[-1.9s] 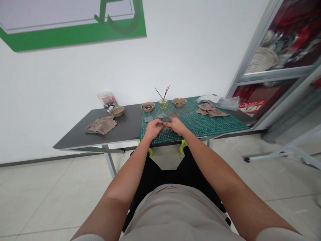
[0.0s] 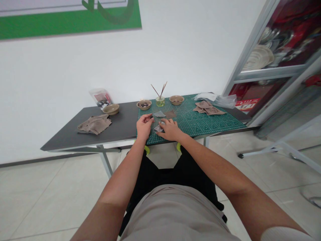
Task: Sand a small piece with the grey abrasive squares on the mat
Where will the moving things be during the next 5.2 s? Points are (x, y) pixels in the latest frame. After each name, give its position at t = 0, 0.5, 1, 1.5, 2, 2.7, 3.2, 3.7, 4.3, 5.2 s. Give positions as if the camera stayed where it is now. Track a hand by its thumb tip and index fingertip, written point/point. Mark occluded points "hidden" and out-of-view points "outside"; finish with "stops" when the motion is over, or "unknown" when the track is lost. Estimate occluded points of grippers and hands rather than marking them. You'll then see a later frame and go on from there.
small dark workpiece: (151, 116) (156, 119) (167, 121) (161, 123) stops
left hand: (153, 118)/(151, 115) (157, 120)/(155, 119) (161, 126)/(163, 125) (159, 127)/(161, 126) (158, 126)/(160, 127) (159, 126)/(161, 126) stops
right hand: (157, 133)/(158, 124) (158, 122)/(155, 118) (167, 123)/(168, 121) (162, 126)/(160, 127) (163, 126)/(162, 127) (163, 125)/(162, 125) (163, 125)/(162, 126) (163, 125)/(162, 127) (163, 127)/(162, 129) (163, 127)/(160, 125)

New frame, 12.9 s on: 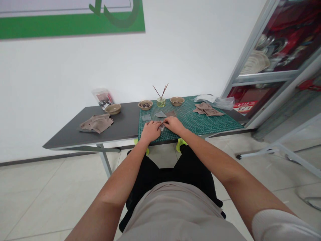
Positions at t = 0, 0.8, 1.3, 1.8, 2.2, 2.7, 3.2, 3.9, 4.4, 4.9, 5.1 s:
right hand: (164, 124)/(164, 124) (161, 125)/(160, 125) (160, 129)/(159, 129) (160, 130)/(158, 131) (159, 129)/(159, 129) (163, 125)/(163, 126) (168, 123)/(167, 123) (167, 124)/(166, 124) (167, 124)/(165, 124) (166, 126)/(163, 126) (166, 126)/(163, 126)

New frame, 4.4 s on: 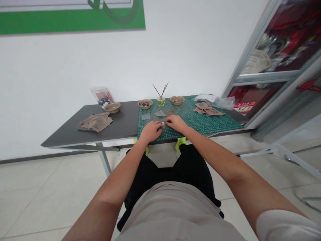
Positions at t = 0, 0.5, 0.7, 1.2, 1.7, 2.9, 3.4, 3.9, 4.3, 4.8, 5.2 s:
left hand: (161, 130)/(164, 128) (160, 130)/(164, 128) (160, 130)/(164, 128) (162, 128)/(162, 128) (162, 129)/(162, 129) (160, 130)/(160, 129) stops
right hand: (166, 123)/(164, 123) (166, 126)/(163, 126) (165, 126)/(162, 126) (165, 126)/(163, 127) (164, 127)/(163, 127) (163, 124)/(162, 124) (163, 124)/(161, 124) (161, 124)/(160, 125) (162, 129)/(161, 130) (164, 127)/(164, 128) (164, 123)/(164, 124)

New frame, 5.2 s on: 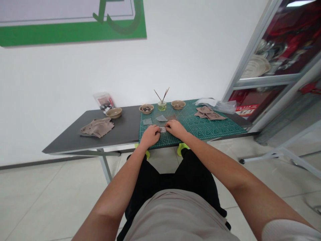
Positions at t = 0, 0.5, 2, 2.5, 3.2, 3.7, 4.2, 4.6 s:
grey abrasive square: (162, 129) (156, 128) (165, 122) (163, 120) (164, 120) (167, 122) stops
left hand: (158, 133)/(160, 134) (156, 128)/(158, 128) (161, 125)/(159, 124) (162, 125)/(160, 125) (162, 125)/(161, 123) (162, 125)/(160, 124) (162, 126)/(162, 127) (163, 127)/(162, 128)
right hand: (166, 127)/(166, 128) (157, 127)/(158, 121) (169, 123)/(171, 123) unknown

